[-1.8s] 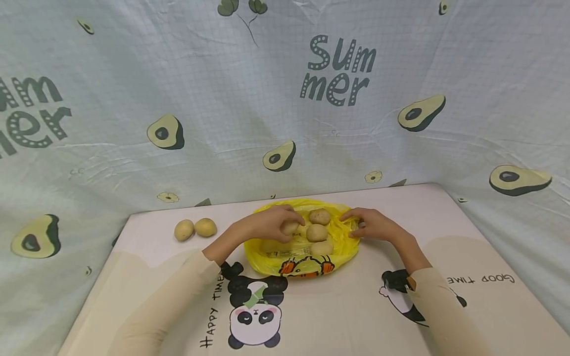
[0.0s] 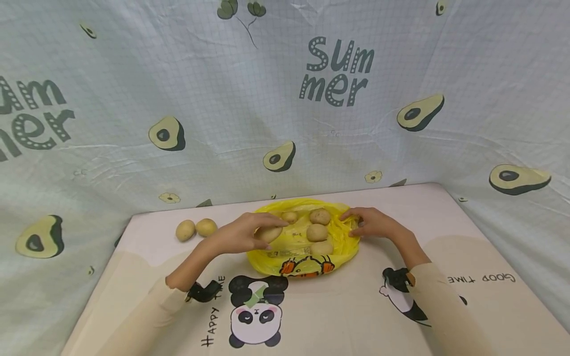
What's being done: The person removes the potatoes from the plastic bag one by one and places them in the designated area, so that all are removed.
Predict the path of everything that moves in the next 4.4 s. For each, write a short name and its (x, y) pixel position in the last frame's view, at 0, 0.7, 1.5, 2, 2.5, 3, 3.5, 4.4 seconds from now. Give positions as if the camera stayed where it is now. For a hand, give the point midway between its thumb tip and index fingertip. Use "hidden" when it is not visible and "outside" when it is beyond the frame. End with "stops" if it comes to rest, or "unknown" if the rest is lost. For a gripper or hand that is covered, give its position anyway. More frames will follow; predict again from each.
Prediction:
oval yellow potato: (270, 233) (257, 233) (250, 232) (245, 233) (238, 233) (231, 228) (224, 221) (228, 220)
left hand: (277, 237) (264, 236) (257, 236) (253, 237) (246, 236) (238, 232) (230, 225) (231, 223)

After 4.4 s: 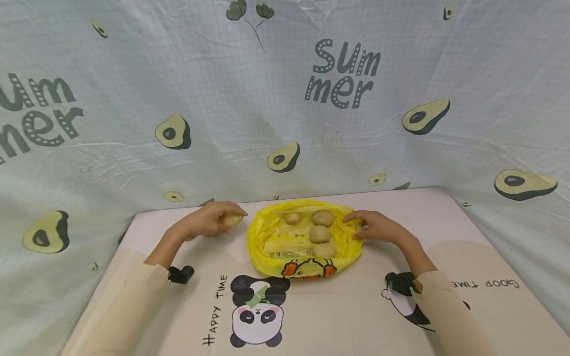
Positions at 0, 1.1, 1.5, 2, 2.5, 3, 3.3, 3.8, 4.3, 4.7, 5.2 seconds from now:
left hand: (234, 223) (239, 228) (239, 226) (237, 234) (237, 234) (237, 232) (236, 219) (247, 218) (270, 233) (281, 240) (292, 241)

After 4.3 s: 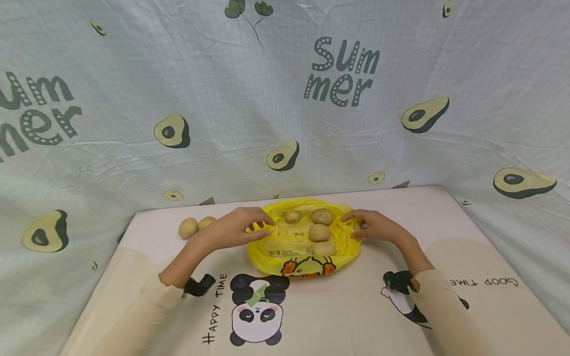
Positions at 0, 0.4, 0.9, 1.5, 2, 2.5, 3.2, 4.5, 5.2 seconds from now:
oval yellow potato: (323, 247) (323, 247) (323, 247) (323, 247) (323, 247) (324, 248) (325, 243) (290, 246) (277, 246)
left hand: (269, 232) (280, 238) (291, 240) (313, 244) (322, 251) (323, 254) (325, 249) (295, 251) (283, 252)

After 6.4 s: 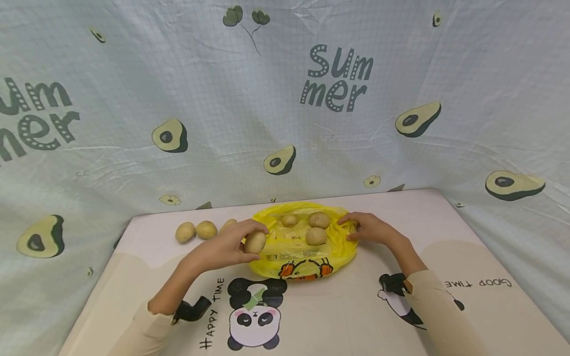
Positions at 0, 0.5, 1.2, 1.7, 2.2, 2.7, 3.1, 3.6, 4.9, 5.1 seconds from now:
oval yellow potato: (255, 242) (236, 244) (213, 246) (200, 251) (192, 254) (182, 258) (175, 257) (170, 255) stops
left hand: (260, 247) (241, 247) (219, 248) (207, 252) (198, 256) (188, 259) (181, 259) (176, 256) stops

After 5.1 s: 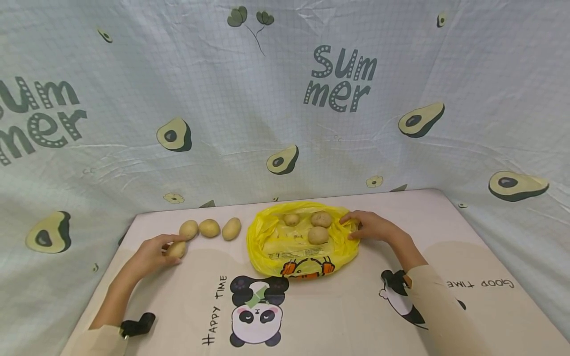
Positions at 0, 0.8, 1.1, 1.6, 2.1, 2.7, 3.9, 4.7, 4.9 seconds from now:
left hand: (179, 251) (181, 252) (184, 253) (211, 239) (236, 233) (258, 227) (300, 233) (307, 227) (310, 229)

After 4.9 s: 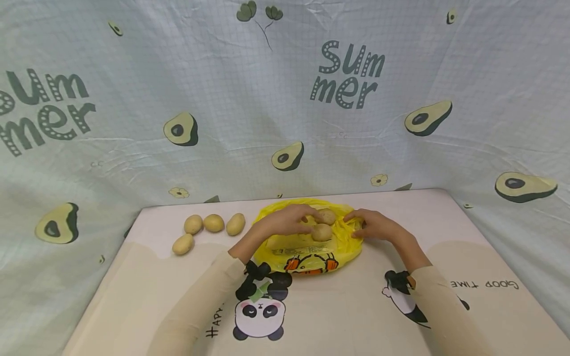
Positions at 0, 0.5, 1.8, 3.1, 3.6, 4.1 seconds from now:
roundish yellow potato: (322, 232) (322, 232) (322, 236) (316, 230) (311, 226) (304, 225)
left hand: (314, 226) (321, 231) (322, 241) (320, 232) (315, 229) (310, 228)

